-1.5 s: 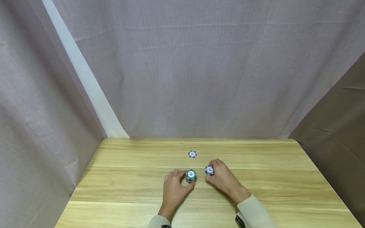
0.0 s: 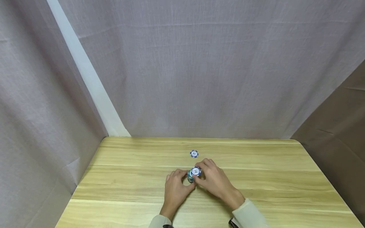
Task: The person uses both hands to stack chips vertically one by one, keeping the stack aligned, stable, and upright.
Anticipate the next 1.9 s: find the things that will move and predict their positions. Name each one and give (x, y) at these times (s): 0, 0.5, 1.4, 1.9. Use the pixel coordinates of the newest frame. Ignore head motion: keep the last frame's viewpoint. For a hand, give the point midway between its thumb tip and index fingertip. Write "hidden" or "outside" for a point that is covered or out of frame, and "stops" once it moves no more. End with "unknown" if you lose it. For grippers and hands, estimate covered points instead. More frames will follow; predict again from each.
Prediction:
right hand: (201, 171) (199, 172) (198, 171) (204, 157)

